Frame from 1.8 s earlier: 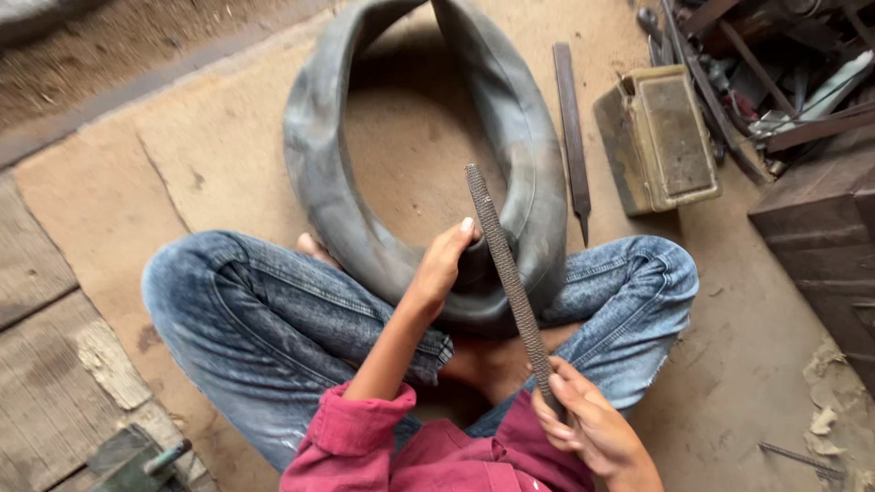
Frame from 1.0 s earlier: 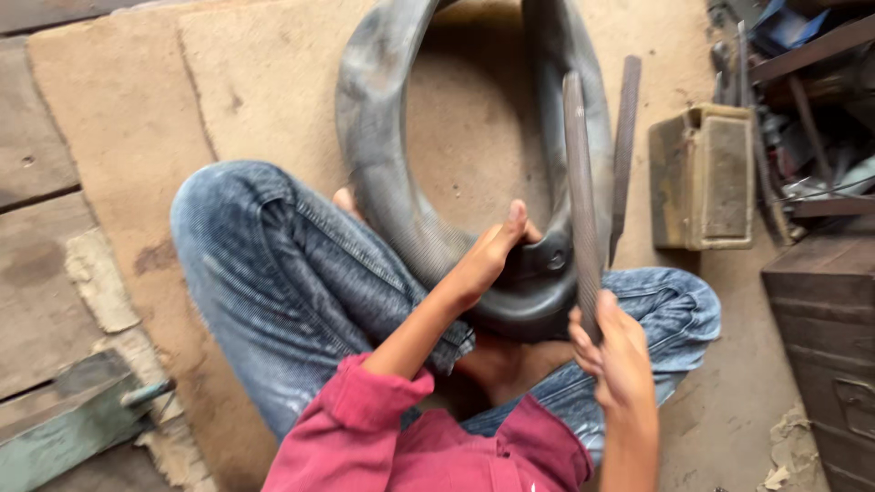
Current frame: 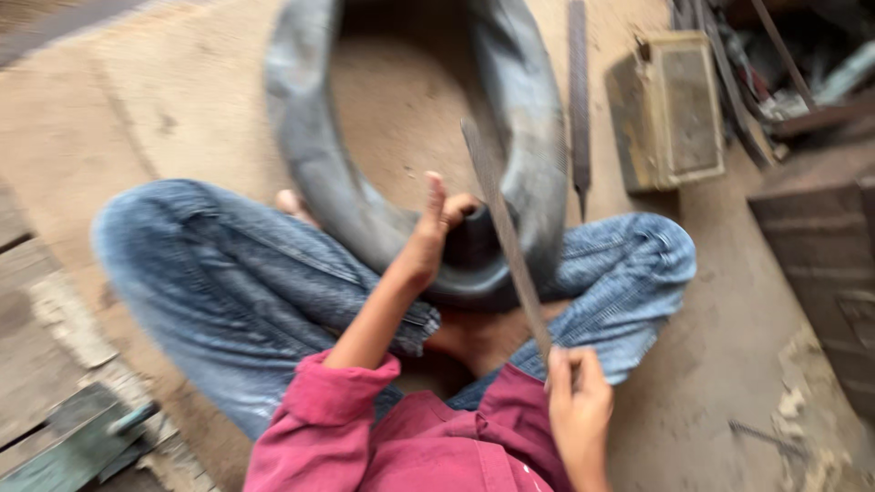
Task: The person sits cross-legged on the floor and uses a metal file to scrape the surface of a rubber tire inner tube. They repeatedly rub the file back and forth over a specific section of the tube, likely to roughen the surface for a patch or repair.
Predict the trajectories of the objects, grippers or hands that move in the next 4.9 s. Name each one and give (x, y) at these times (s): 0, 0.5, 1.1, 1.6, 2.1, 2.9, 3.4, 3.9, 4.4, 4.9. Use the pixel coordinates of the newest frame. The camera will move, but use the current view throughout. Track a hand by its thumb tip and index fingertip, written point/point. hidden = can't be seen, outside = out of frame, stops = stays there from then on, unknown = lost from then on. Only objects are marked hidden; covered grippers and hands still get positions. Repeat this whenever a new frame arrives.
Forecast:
long metal rasp file: (509, 246) (507, 177) (496, 179) (525, 324) (476, 258) (536, 188) (535, 305) (527, 262) (492, 177) (525, 252)
gray rubber inner tube: (530, 212) (539, 216) (538, 220) (534, 208) (533, 212) (551, 227) (538, 199) (535, 195) (532, 210) (539, 208)
left hand: (437, 177)/(487, 222) (468, 204)/(480, 239) (479, 208)/(474, 231) (452, 196)/(478, 234) (420, 178)/(485, 222) (471, 199)/(506, 239) (452, 177)/(485, 223) (434, 167)/(477, 211) (449, 180)/(473, 225) (461, 188)/(476, 216)
right hand: (558, 357)/(556, 371) (538, 280)/(524, 309) (539, 284)/(528, 313) (553, 426)/(544, 461) (530, 355)/(524, 387) (539, 279)/(523, 304) (552, 368)/(549, 373) (548, 377)/(548, 367) (515, 282)/(507, 305) (533, 355)/(527, 368)

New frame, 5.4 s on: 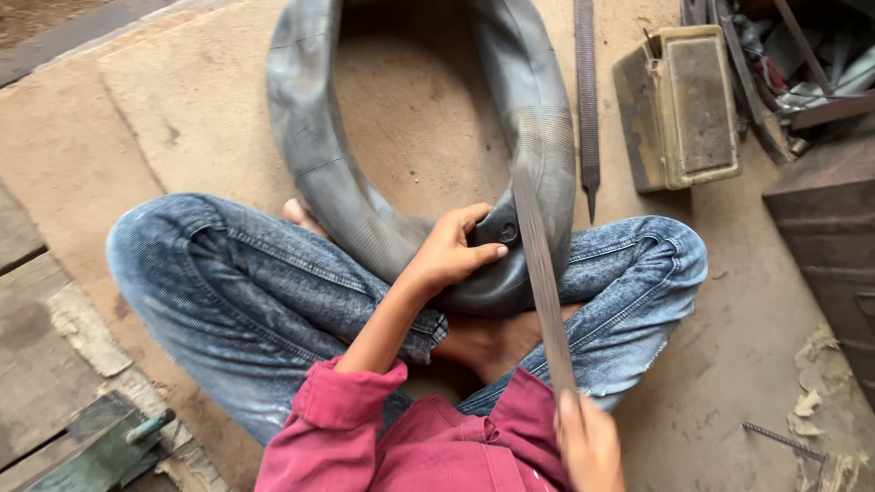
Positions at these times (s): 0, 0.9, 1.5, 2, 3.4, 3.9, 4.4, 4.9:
long metal rasp file: (544, 290) (527, 251) (546, 324) (545, 217) (528, 199) (524, 167) (539, 291) (526, 263)
right hand: (566, 400)/(556, 419) (550, 359)/(542, 389) (561, 433)/(550, 457) (563, 307)/(554, 337) (556, 298)/(552, 327) (552, 265)/(545, 290) (551, 400)/(550, 394) (542, 377)/(545, 404)

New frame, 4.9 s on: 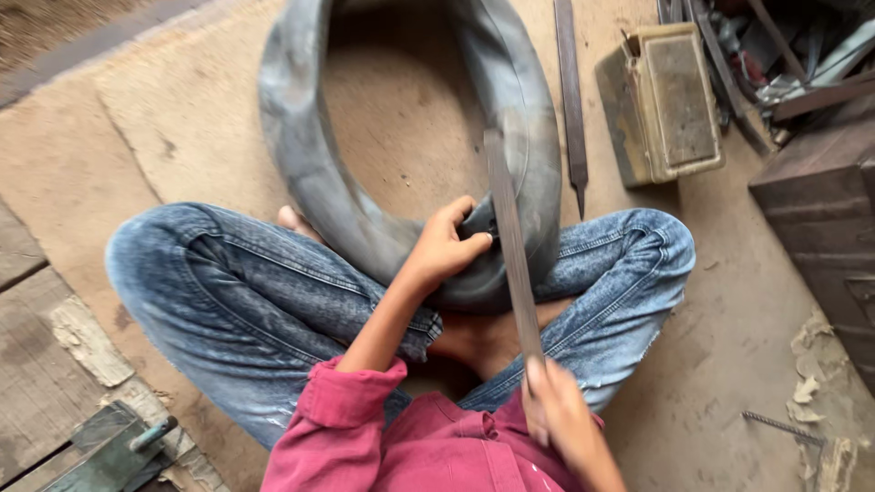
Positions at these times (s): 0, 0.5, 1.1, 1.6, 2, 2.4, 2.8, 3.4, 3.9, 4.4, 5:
long metal rasp file: (514, 257) (505, 170) (514, 168) (496, 216) (517, 269) (503, 153) (537, 321) (516, 282) (495, 141) (523, 237) (539, 285)
left hand: (487, 239)/(481, 228) (487, 240)/(487, 228) (490, 238)/(489, 223) (488, 238)/(487, 224) (482, 239)/(479, 219) (488, 243)/(488, 226) (486, 242)/(481, 192) (480, 241)/(458, 185) (485, 237)/(475, 181) (490, 238)/(476, 183) (486, 243)/(482, 193)
right hand: (532, 369)/(536, 396) (531, 266)/(527, 296) (535, 255)/(525, 286) (515, 327)/(509, 352) (544, 386)/(536, 408) (526, 246)/(519, 279) (546, 413)/(536, 427) (553, 387)/(542, 405) (535, 230)/(531, 259) (540, 335)/(534, 358) (558, 395)/(554, 413)

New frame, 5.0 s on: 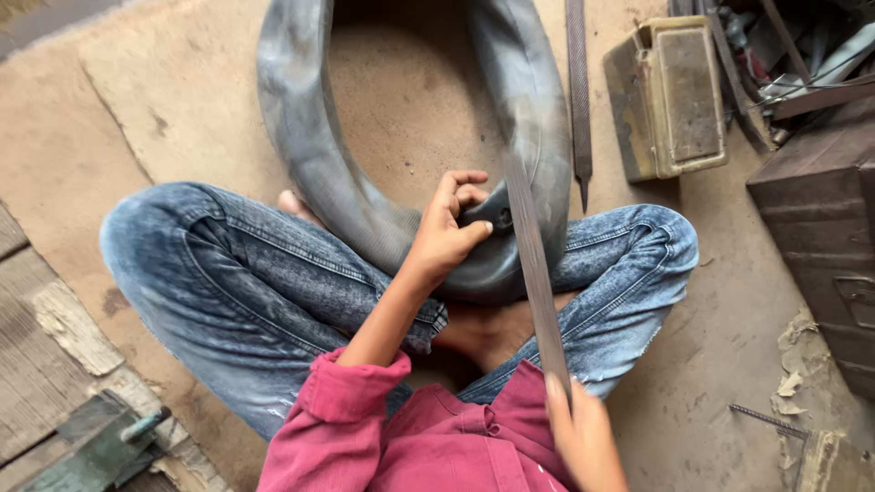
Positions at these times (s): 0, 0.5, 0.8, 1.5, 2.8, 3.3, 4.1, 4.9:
long metal rasp file: (536, 273) (525, 271) (505, 174) (581, 186) (482, 257) (561, 159) (523, 165) (536, 290)
left hand: (487, 229)/(484, 177) (483, 229)/(479, 182) (485, 225)/(484, 184) (484, 227)/(482, 179) (481, 233)/(488, 208) (480, 220)/(497, 207) (484, 213)/(493, 209) (490, 219)/(489, 200)
right hand: (553, 383)/(548, 400) (534, 381)/(534, 412) (514, 275)/(514, 307) (604, 345)/(597, 389) (523, 363)/(519, 400) (561, 286)/(549, 327) (559, 280)/(548, 312) (560, 391)/(548, 357)

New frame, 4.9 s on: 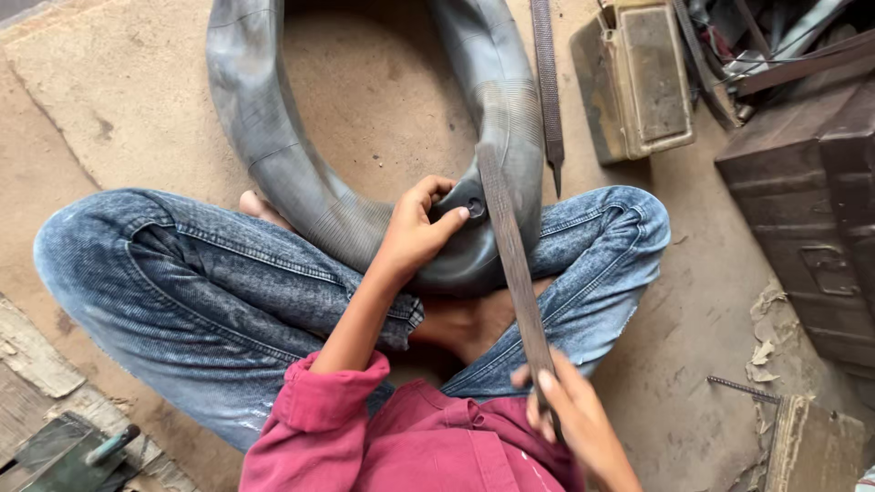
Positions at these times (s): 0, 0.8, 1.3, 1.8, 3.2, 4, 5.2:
long metal rasp file: (517, 280) (521, 287) (457, 136) (480, 182) (570, 66) (564, 90) (564, 90)
gray rubber inner tube: (514, 189) (504, 187) (505, 185) (504, 188) (503, 185) (496, 196) (481, 203)
left hand: (464, 212)/(463, 192) (470, 219)/(464, 197) (463, 218)/(453, 196) (462, 206)/(456, 185) (464, 217)/(460, 204) (457, 223)/(453, 214) (446, 224)/(441, 215)
right hand: (545, 380)/(532, 346) (539, 389)/(550, 346) (490, 226)/(499, 182) (502, 288)/(509, 245) (558, 113)/(554, 124) (589, 112)/(593, 135) (719, 98)/(704, 93)

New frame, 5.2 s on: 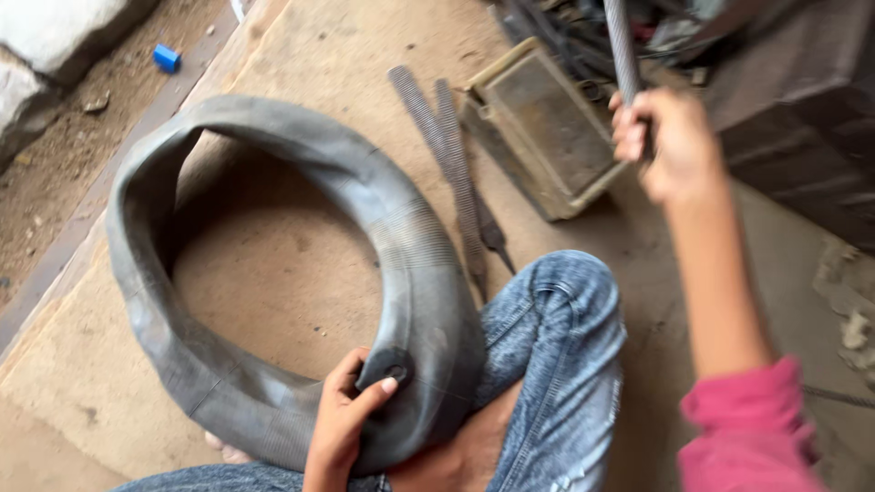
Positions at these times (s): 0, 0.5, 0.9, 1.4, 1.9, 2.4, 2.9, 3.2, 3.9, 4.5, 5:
dark metal rasp file: (625, 55) (746, 237) (797, 348) (686, 296) (715, 393) (620, 420) (453, 369) (453, 380) (438, 349) (445, 371) (512, 380)
gray rubber inner tube: (428, 335) (426, 290) (430, 293) (424, 300) (429, 309) (459, 305) (450, 305) (439, 301) (451, 304) (449, 303) (448, 317)
left hand: (395, 382)/(392, 366) (401, 323)/(371, 300) (395, 342)/(378, 335) (387, 342)/(377, 327) (392, 347)/(386, 335) (426, 352)/(413, 332) (417, 351)/(407, 325) (413, 352)/(408, 318) (420, 350)/(404, 336) (420, 352)/(408, 327) (412, 364)/(412, 335)
right hand: (638, 104)/(620, 105) (761, 323)/(738, 321) (756, 411)/(713, 387) (715, 320)/(669, 293) (729, 345)/(747, 269) (633, 344)/(585, 358) (489, 425)/(463, 404) (498, 433)/(496, 460) (489, 392)/(500, 426) (498, 434)/(510, 450) (573, 447)/(573, 468)

